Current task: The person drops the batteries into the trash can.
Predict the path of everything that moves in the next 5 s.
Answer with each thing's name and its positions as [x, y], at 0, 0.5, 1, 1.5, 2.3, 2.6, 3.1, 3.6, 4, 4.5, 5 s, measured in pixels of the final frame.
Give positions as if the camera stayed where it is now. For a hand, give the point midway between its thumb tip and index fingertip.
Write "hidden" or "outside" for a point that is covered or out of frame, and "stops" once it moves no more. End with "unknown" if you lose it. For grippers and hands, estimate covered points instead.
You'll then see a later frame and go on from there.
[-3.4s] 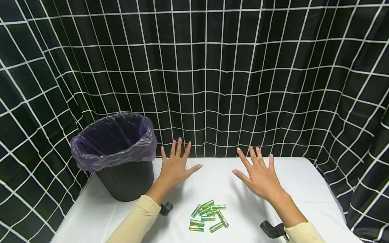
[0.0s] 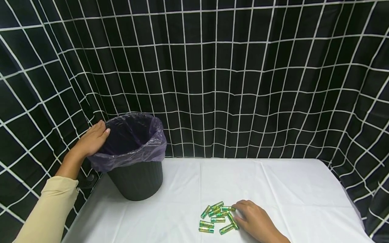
green and gold battery: [229, 209] [229, 209] [228, 208] [228, 207] [229, 203] [227, 199] [220, 189] [207, 175] [194, 168] [180, 157] [161, 145]
right hand: [238, 205] [238, 207] [238, 206] [237, 202] [236, 195] [236, 190] [228, 181] [215, 169] [204, 161] [192, 151] [175, 140]

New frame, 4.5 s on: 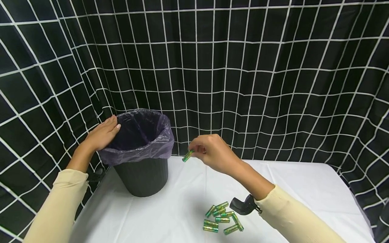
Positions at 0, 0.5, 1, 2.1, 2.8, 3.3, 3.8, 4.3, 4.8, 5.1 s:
green and gold battery: [188, 156] [169, 143] [156, 132] hidden hidden hidden hidden hidden hidden hidden
right hand: [200, 150] [183, 138] [170, 127] [162, 130] [180, 148] [196, 167] [210, 184] [224, 194] [235, 200] [237, 200]

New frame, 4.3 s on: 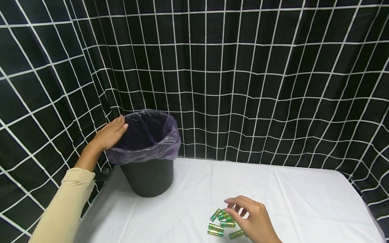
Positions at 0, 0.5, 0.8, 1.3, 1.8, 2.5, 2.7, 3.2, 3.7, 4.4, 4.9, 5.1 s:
green and gold battery: [244, 228] [244, 228] [244, 228] [244, 228] [244, 228] [245, 228] [244, 229] [248, 230] [249, 228] [240, 217] [235, 207] [231, 203]
right hand: [230, 198] [241, 205] [244, 205] [246, 208] [246, 211] [246, 215] [247, 217] [250, 219] [252, 219] [245, 209] [240, 200] [237, 197]

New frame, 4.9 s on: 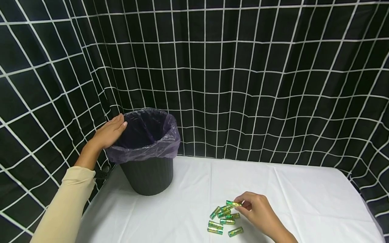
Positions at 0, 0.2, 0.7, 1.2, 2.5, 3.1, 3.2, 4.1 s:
green and gold battery: [234, 204] [230, 200] [219, 188] [206, 175] [177, 143] [167, 132] [165, 131] [155, 127]
right hand: [239, 198] [237, 194] [225, 183] [215, 171] [189, 141] [179, 132] [178, 131] [168, 126]

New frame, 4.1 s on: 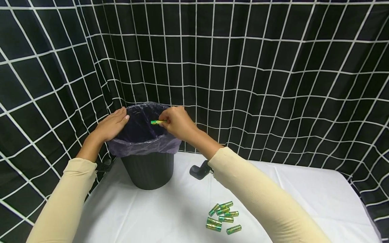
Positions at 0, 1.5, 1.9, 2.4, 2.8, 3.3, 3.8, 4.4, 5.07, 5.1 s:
right hand: [171, 122] [192, 142] [205, 154] [217, 167] [225, 178] [230, 190] [236, 204] [238, 209] [238, 218] [238, 218]

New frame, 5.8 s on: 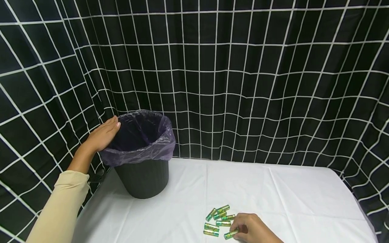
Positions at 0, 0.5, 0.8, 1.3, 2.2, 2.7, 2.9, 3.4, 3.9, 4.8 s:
green and gold battery: [232, 234] [232, 234] [232, 234] [230, 233] [217, 220] [208, 209] [204, 204] [194, 191] [187, 178] [173, 161]
right hand: [237, 225] [237, 225] [237, 225] [235, 224] [224, 211] [216, 204] [213, 198] [204, 185] [197, 174] [185, 158]

